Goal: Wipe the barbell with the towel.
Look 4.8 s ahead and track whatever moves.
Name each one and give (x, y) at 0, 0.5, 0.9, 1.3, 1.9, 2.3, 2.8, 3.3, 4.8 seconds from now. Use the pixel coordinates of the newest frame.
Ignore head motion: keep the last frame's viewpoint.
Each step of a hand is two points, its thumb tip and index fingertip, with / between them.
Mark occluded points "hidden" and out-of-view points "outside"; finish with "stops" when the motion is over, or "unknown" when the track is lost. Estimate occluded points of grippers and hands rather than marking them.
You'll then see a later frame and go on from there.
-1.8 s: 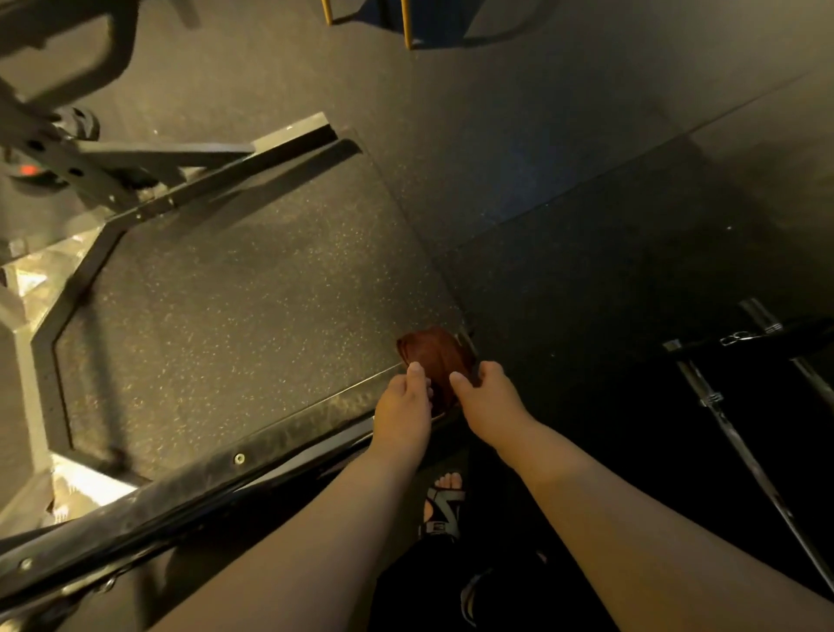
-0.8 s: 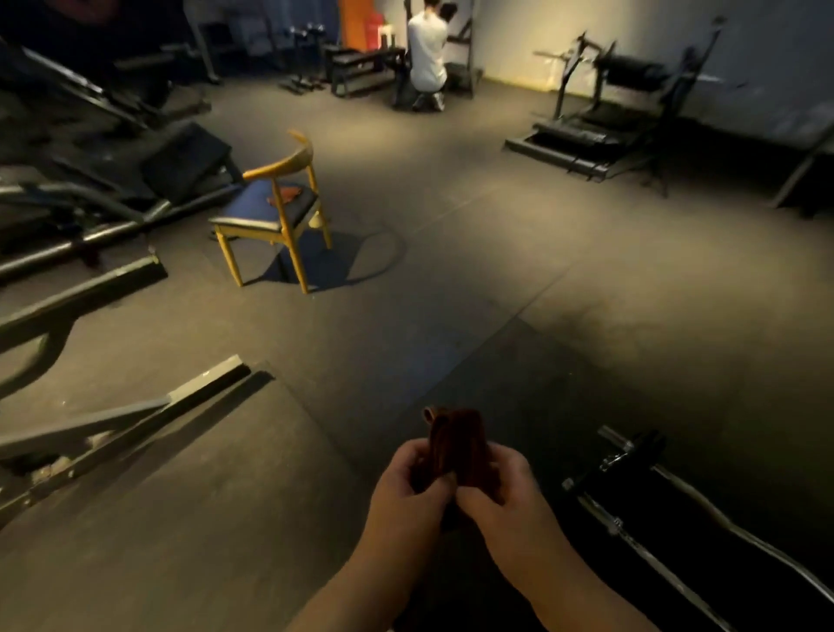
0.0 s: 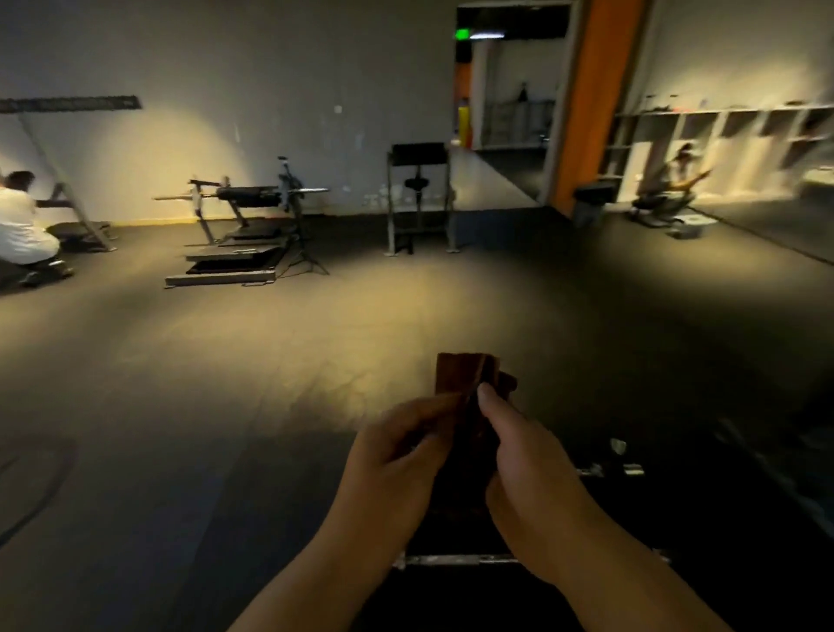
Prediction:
dark red towel: (467, 417) outside outside hidden hidden hidden hidden hidden outside
left hand: (446, 431)/(478, 403) (783, 603)/(783, 551) outside unknown
right hand: (476, 384)/(449, 396) outside unknown

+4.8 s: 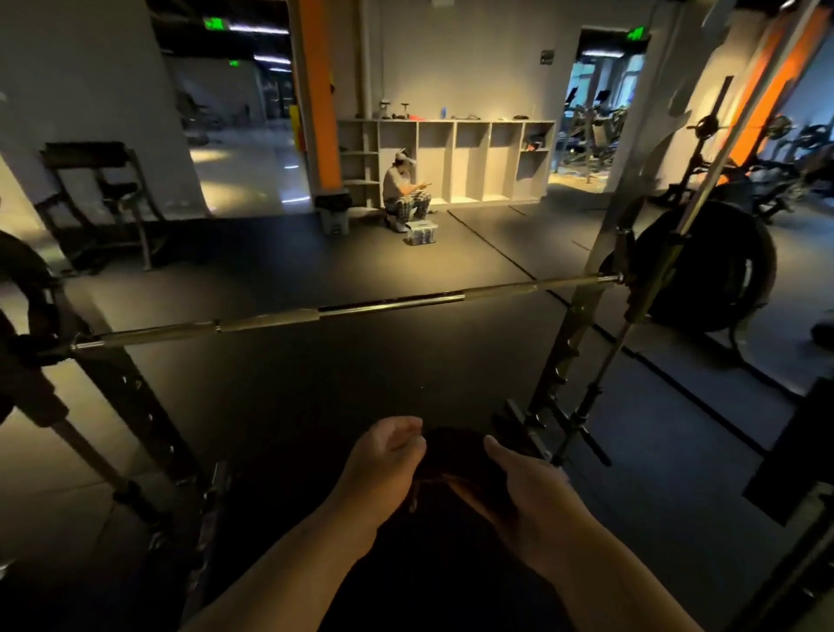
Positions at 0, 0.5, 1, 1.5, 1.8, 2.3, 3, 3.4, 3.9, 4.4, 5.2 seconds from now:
dark red towel: (456, 466) (461, 318) (445, 292) (446, 289) (438, 292) (414, 300) (423, 295) (411, 299) (375, 310) (355, 311) (338, 312)
left hand: (421, 429)/(422, 410) (410, 320)/(415, 314) (410, 291)/(408, 284) (412, 292)/(405, 290) (406, 296)/(398, 294) (405, 303)/(396, 293) (391, 301)/(384, 294) (385, 304)/(379, 294) (372, 313)/(362, 297) (347, 311)/(337, 301) (333, 316)/(325, 303)
right hand: (482, 441)/(470, 449) (468, 302)/(468, 303) (437, 287)/(443, 287) (438, 304)/(439, 287) (439, 296)/(439, 289) (415, 304)/(415, 291) (417, 304)/(421, 288) (403, 314)/(410, 289) (379, 330)/(376, 291) (365, 322)/(356, 296) (347, 320)/(339, 299)

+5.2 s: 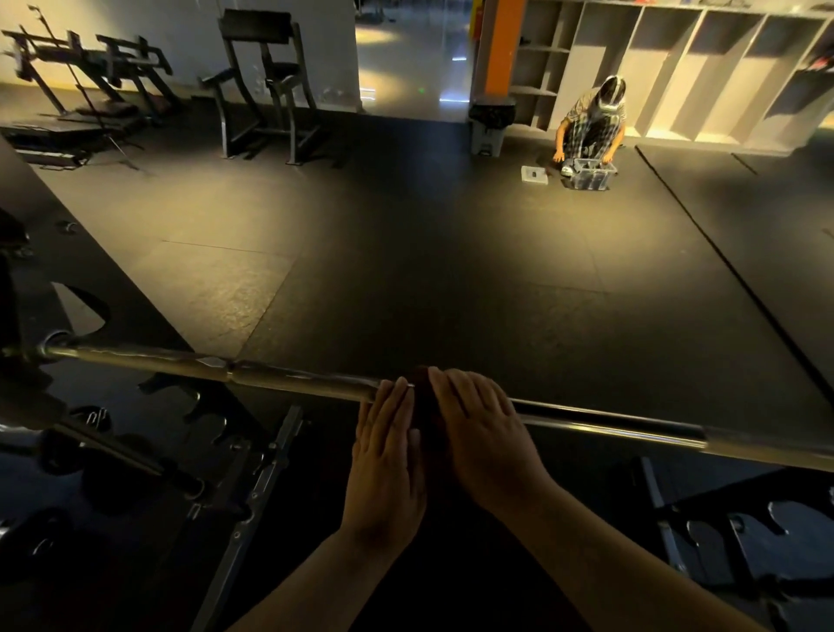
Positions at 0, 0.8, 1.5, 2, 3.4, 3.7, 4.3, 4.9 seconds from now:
dark red towel: (427, 404) (525, 408) (620, 418) (634, 420) (534, 411) (480, 406) (425, 399) (401, 402)
left hand: (413, 429)/(408, 386) (488, 421)/(479, 381) (545, 422)/(538, 388) (555, 419)/(545, 387) (481, 429)/(478, 385) (461, 419)/(455, 378) (431, 447)/(419, 391) (403, 460)/(400, 412)
right hand: (439, 429)/(439, 374) (513, 439)/(534, 388) (616, 433)/(625, 403) (628, 451)/(646, 419) (521, 425)/(542, 391) (478, 450)/(495, 385) (432, 427)/(435, 372) (411, 418)/(413, 375)

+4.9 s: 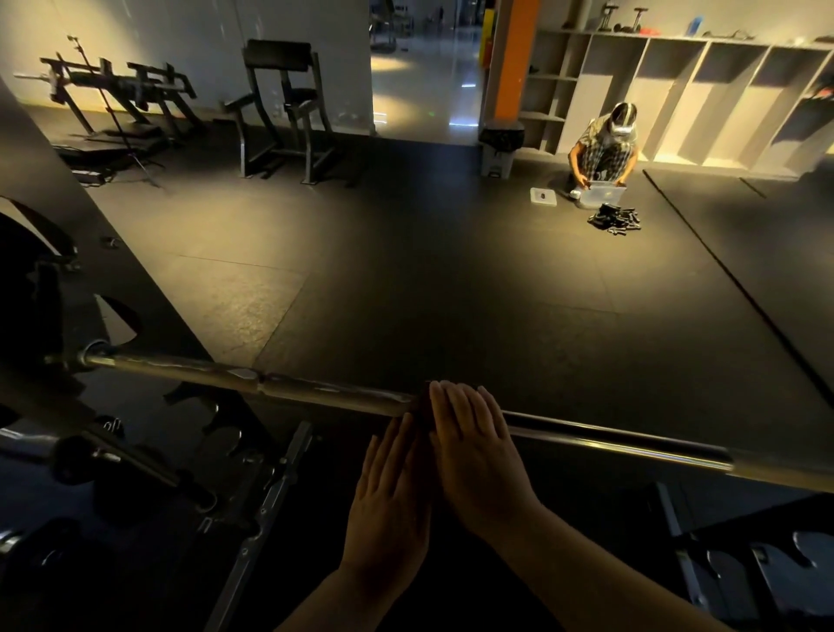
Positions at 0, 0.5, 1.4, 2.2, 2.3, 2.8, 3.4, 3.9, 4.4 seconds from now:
dark red towel: (426, 417) (397, 412) (361, 394) (364, 392) (369, 390) (401, 399) (350, 376) (338, 385) (334, 379)
left hand: (428, 475)/(425, 426) (369, 450)/(360, 410) (408, 401)/(401, 362) (408, 401)/(396, 378) (401, 407)/(396, 382) (396, 404)/(391, 384) (383, 391)/(384, 381) (389, 400)/(392, 377) (387, 403)/(389, 382)
right hand: (436, 433)/(437, 390) (402, 437)/(418, 391) (436, 446)/(449, 400) (415, 427)/(435, 378) (414, 439)/(437, 389) (427, 452)/(446, 397) (428, 450)/(445, 402) (402, 421)/(429, 388) (410, 437)/(436, 403)

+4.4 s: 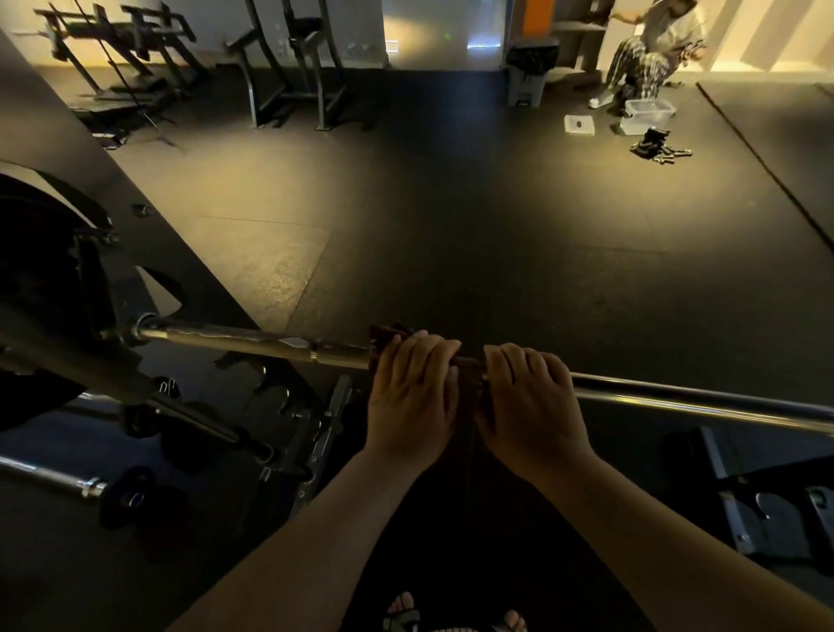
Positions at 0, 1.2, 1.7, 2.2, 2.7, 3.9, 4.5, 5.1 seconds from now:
dark red towel: (390, 345) (413, 341) (432, 343) hidden hidden (433, 367) (384, 347) (394, 348)
left hand: (448, 369)/(446, 345) (417, 348)/(416, 345) (427, 353)/(417, 336) (461, 360)/(459, 348) (471, 364)/(471, 353) (431, 362)/(432, 346) (377, 364)/(375, 339) (393, 338)/(390, 350)
right hand: (473, 403)/(497, 366) (479, 408)/(496, 364) (481, 403)/(502, 346) (484, 407)/(492, 364) (489, 405)/(491, 365) (443, 389)/(465, 354) stops

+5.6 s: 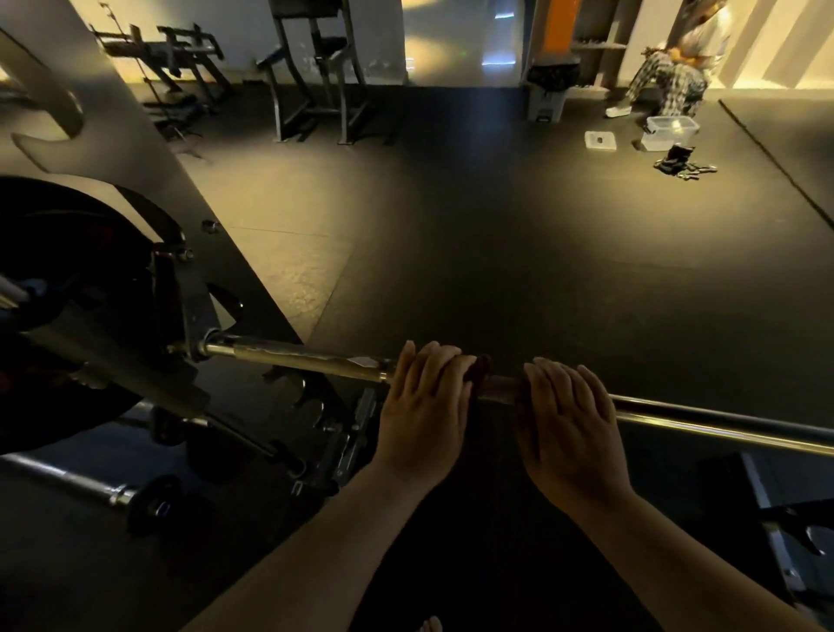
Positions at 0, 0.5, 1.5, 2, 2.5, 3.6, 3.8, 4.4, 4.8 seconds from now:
dark red towel: (474, 371) (458, 364) (409, 352) hidden hidden (341, 340) (349, 344) (372, 356) (328, 336)
left hand: (461, 382)/(461, 358) (455, 369)/(453, 358) (457, 375)/(457, 358) (408, 371)/(412, 354) (394, 356)/(399, 355) (378, 370)/(378, 350) (378, 348)/(380, 350) (380, 369)/(376, 349) (370, 360)/(376, 345)
right hand: (519, 419)/(536, 374) (523, 413)/(534, 373) (499, 404)/(520, 375) (457, 411)/(481, 375) (451, 389)/(475, 376) (406, 380)/(422, 351) (402, 379)/(421, 355) (410, 385)/(427, 363) (411, 387)/(424, 360)

